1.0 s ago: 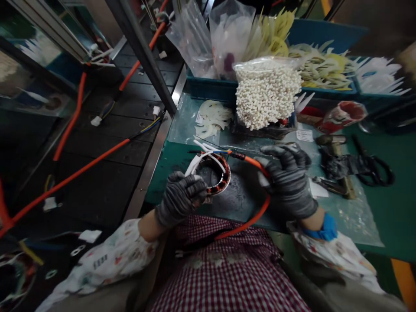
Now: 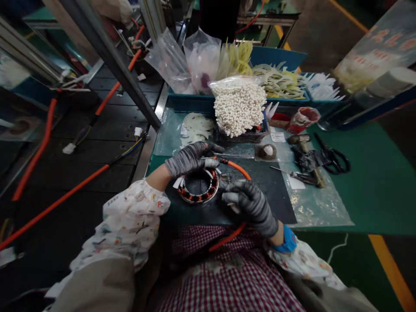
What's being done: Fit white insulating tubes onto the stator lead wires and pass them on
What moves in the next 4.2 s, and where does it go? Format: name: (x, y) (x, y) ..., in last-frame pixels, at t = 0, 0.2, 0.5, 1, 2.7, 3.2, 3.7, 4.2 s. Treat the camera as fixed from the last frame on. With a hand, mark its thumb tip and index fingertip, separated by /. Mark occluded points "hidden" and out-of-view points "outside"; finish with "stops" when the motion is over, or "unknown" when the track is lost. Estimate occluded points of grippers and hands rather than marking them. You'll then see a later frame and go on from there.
copper-wound stator with orange cable: (198, 185) (202, 187) (211, 181) (197, 182) (201, 181) (201, 182) (198, 183) (206, 197)
green curved circuit board: hidden (248, 193) (249, 183) (233, 159) hidden (228, 165) (193, 187) hidden
left hand: (219, 162)/(222, 151) (223, 174)/(224, 155) (221, 183)/(223, 175) (175, 180)/(187, 170) (200, 191)/(204, 189) (212, 204)/(209, 188) (164, 197)/(171, 186) (208, 221)/(203, 180)
right hand: (226, 199)/(219, 199) (232, 198)/(234, 192) (230, 186)/(234, 180) (230, 166)/(222, 161) unknown

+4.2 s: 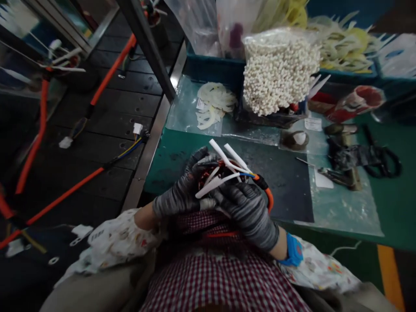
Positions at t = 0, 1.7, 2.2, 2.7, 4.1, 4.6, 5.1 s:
copper-wound stator with orange cable: (218, 179) (228, 177) (244, 173) (246, 171) (226, 157) stops
thin white cable tie: hidden hidden hidden hidden (300, 129) (250, 186) (244, 184)
left hand: (217, 204)/(217, 161) (240, 210)/(218, 165) (246, 198)/(245, 158) (245, 192)/(246, 152) (217, 170)/(227, 169) (231, 175)/(229, 169) (231, 177)/(228, 170)
right hand: (219, 194)/(209, 188) (235, 187)/(247, 158) (248, 190)/(239, 170) (245, 181)/(248, 157) (340, 115)/(354, 123) (285, 197)/(290, 205) (260, 198)/(247, 191)

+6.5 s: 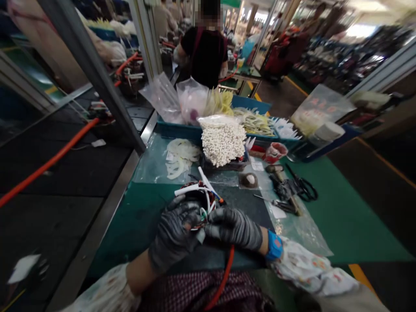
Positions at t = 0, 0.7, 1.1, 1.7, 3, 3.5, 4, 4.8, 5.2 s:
green curved circuit board: (203, 218) (204, 216) (204, 215) (201, 221) (207, 210) (207, 210) (208, 211) (206, 203) (205, 200)
thin white cable tie: (207, 220) (214, 211) (218, 207) (218, 208) (220, 189) (220, 190) (221, 189) (224, 186) (220, 190)
thin white cable tie: hidden hidden hidden hidden (237, 185) (215, 239) (211, 245) (203, 232) (197, 231)
left hand: (203, 223)/(204, 218) (197, 230)/(198, 216) (192, 224)/(201, 218) (189, 229)/(184, 226) (198, 230)/(195, 223) (197, 232)/(195, 225) stops
right hand: (206, 237)/(203, 230) (211, 194)/(213, 178) (199, 201)/(193, 187) (224, 201)/(216, 194) (257, 183)/(258, 176) (247, 246)/(243, 236) (228, 262)/(216, 255) (197, 217)/(194, 216) (200, 227)/(196, 225)

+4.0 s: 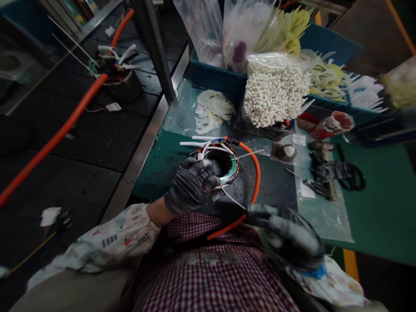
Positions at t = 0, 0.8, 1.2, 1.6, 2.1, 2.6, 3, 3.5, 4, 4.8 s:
copper-wound stator with orange cable: (219, 164) (217, 163) (218, 164) (220, 163) (217, 164) (217, 165) (218, 166) (221, 174) (224, 182) (252, 170)
green curved circuit board: (231, 172) (232, 164) (232, 160) (231, 169) (228, 173) (226, 175) (227, 177) (230, 188) (233, 200) (254, 187)
thin white cable tie: (250, 153) (257, 150) (251, 154) (251, 153) (251, 152) (245, 152) (250, 167) (253, 187) (257, 210) hidden
thin white cable tie: (234, 199) (229, 186) (222, 185) (223, 175) (222, 182) (220, 188) (221, 199) (227, 213) (233, 230) (261, 215)
small white glue bottle: (289, 151) (289, 151) (289, 151) (289, 151) (287, 151) (285, 151) (238, 196) (240, 219) (245, 217) (271, 193)
left hand: (218, 188)/(216, 182) (220, 188)/(219, 182) (221, 188)/(218, 180) (220, 187)/(217, 181) (215, 189)/(215, 181) (211, 161)/(210, 151) (213, 163)/(211, 152) unknown
right hand: (249, 216)/(237, 208) (226, 172)/(221, 172) (225, 182)/(222, 180) (223, 201)/(222, 200) (275, 147)/(267, 145) (285, 147)/(288, 147) (240, 205)/(239, 193) (235, 221)/(231, 209) (242, 215)/(236, 209) (265, 191)/(268, 186)

